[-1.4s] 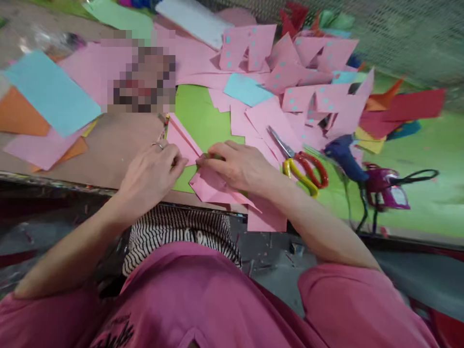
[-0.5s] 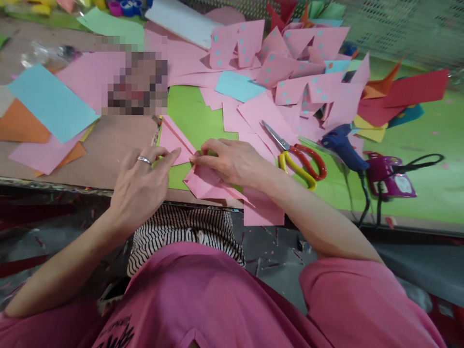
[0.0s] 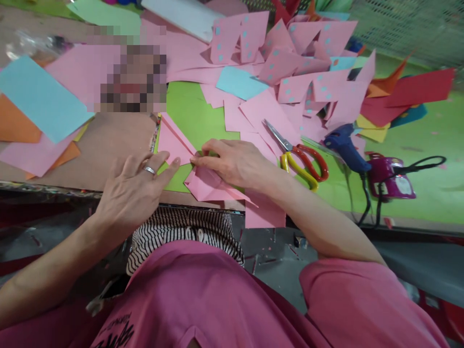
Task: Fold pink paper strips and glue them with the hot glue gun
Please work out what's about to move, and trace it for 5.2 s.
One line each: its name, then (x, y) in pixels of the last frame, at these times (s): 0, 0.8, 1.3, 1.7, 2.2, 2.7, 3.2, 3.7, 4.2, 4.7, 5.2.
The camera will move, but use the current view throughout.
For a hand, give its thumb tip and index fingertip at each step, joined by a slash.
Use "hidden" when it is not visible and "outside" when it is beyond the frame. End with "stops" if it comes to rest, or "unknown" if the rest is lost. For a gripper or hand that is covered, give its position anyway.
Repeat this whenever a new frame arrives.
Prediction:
folded pink paper glasses: (193, 162) (202, 195) (197, 124) (201, 116) (201, 127) (202, 127) (207, 124) (179, 100) (190, 106) (197, 123) (197, 124)
left hand: (156, 180)/(178, 162) (179, 208)/(189, 199) (174, 128)/(172, 145) (203, 135)/(195, 138) (203, 135)/(196, 142) (208, 143)/(204, 140) (216, 149)/(207, 155) (190, 124)/(185, 129) (143, 97)/(128, 70) (152, 103)/(156, 110) (159, 105)/(153, 115)
right hand: (209, 162)/(192, 160) (211, 163)/(197, 160) (212, 135)/(204, 125) (193, 110)/(211, 124) (187, 135)/(212, 134) (198, 132)/(231, 131) (204, 135)/(229, 136) (232, 108)/(235, 114) (258, 108)/(248, 116) (246, 121)/(247, 126) (243, 118)/(246, 124)

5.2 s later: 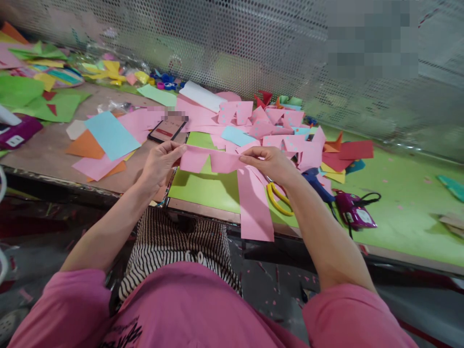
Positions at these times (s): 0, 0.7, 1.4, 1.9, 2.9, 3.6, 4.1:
folded pink paper glasses: (210, 158) (206, 169) stops
left hand: (188, 145)/(183, 150) (191, 177)/(197, 173) (192, 198)/(197, 189) (192, 203)/(197, 187) (194, 210)/(202, 186) (189, 212)/(201, 187) (190, 207)/(203, 185)
right hand: (238, 157)/(240, 161) (215, 182)/(211, 174) (209, 193)/(205, 185) (209, 199)/(204, 186) (209, 211)/(207, 189) (205, 210)/(201, 193) (203, 209)/(202, 192)

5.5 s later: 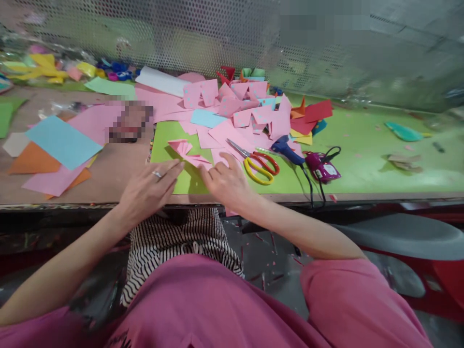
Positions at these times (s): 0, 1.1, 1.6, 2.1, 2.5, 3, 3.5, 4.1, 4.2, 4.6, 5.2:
folded pink paper glasses: (188, 155) (181, 176) (182, 181) (183, 181) (184, 182) (183, 178) (183, 173) (187, 170) stops
left hand: (172, 180)/(182, 163) (181, 202)/(185, 197) (174, 199)/(186, 180) (178, 193)/(192, 171) (177, 191)/(191, 176) (175, 209)/(188, 199) (177, 195)/(177, 195) (180, 182)/(173, 189) (179, 181)/(172, 189) (181, 180)/(173, 188) (177, 177)/(183, 174)
right hand: (208, 173)/(199, 166) (204, 204)/(193, 187) (196, 188)/(188, 180) (199, 189)/(191, 179) (208, 193)/(198, 181) (194, 210)/(193, 193) (196, 202)/(195, 193) (197, 193)/(196, 192) (197, 193)/(196, 192) (196, 194)/(193, 188) (196, 194)/(190, 188)

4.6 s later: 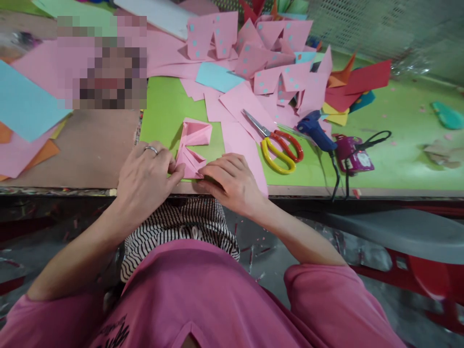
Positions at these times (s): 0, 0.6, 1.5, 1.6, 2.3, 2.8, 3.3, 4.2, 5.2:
folded pink paper glasses: (191, 149) (192, 149) (176, 163) (172, 167) (171, 143) (172, 145) (169, 145) (163, 149) (172, 146)
left hand: (181, 163)/(171, 173) (176, 160)/(184, 156) (173, 198)/(181, 182) (168, 194)/(180, 190) (174, 96)/(178, 109) (192, 108)/(188, 114) (195, 116)/(193, 118) (195, 123)/(191, 129) (201, 125)/(193, 128)
right hand: (199, 182)/(196, 174) (200, 182)/(192, 173) (192, 195)/(192, 177) (190, 200)/(190, 176) (200, 104)/(202, 125) (196, 121)/(199, 126) (195, 134)/(194, 128) (195, 138)/(198, 143) (198, 125)/(206, 125)

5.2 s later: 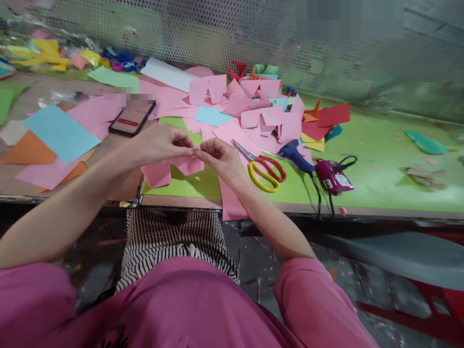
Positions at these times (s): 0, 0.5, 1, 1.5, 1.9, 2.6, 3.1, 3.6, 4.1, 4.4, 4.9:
folded pink paper glasses: (173, 166) (175, 166) (176, 166) (172, 168) (172, 162) (169, 164) (177, 154) (182, 145) (183, 141) (185, 139) (187, 136)
left hand: (195, 152)/(190, 153) (196, 153)/(191, 156) (196, 154)/(192, 156) (193, 156)/(188, 159) (193, 149)/(188, 153) (190, 151)/(186, 154) (175, 134)/(174, 139) unknown
right hand: (192, 151)/(199, 152) (190, 153)/(199, 159) (192, 152)/(200, 162) (196, 150)/(201, 160) (192, 155)/(199, 167) (193, 151)/(198, 163) (200, 148)/(205, 155) (207, 142)/(210, 149) (208, 134)/(210, 146) (207, 136)/(210, 143) (210, 150)/(211, 134)

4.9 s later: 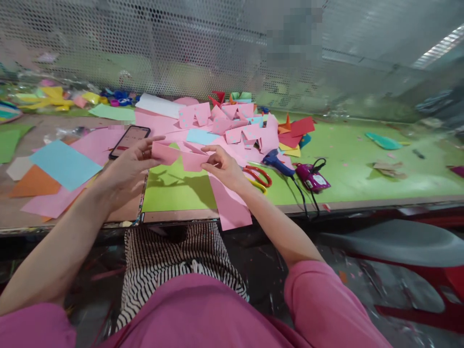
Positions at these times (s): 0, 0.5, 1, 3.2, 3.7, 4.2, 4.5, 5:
folded pink paper glasses: (181, 156) (183, 178) (186, 184) (187, 171) (184, 159) (182, 148) stops
left hand: (166, 161)/(166, 138) (169, 188)/(176, 168) (179, 201)/(180, 192) (170, 168)/(167, 168) unknown
right hand: (202, 165)/(201, 152) (211, 172)/(205, 165) (198, 171)/(198, 173) (227, 161)/(224, 157) (288, 160)/(284, 160) (275, 160)/(271, 158) (253, 151)/(250, 151) (244, 156)/(244, 156)

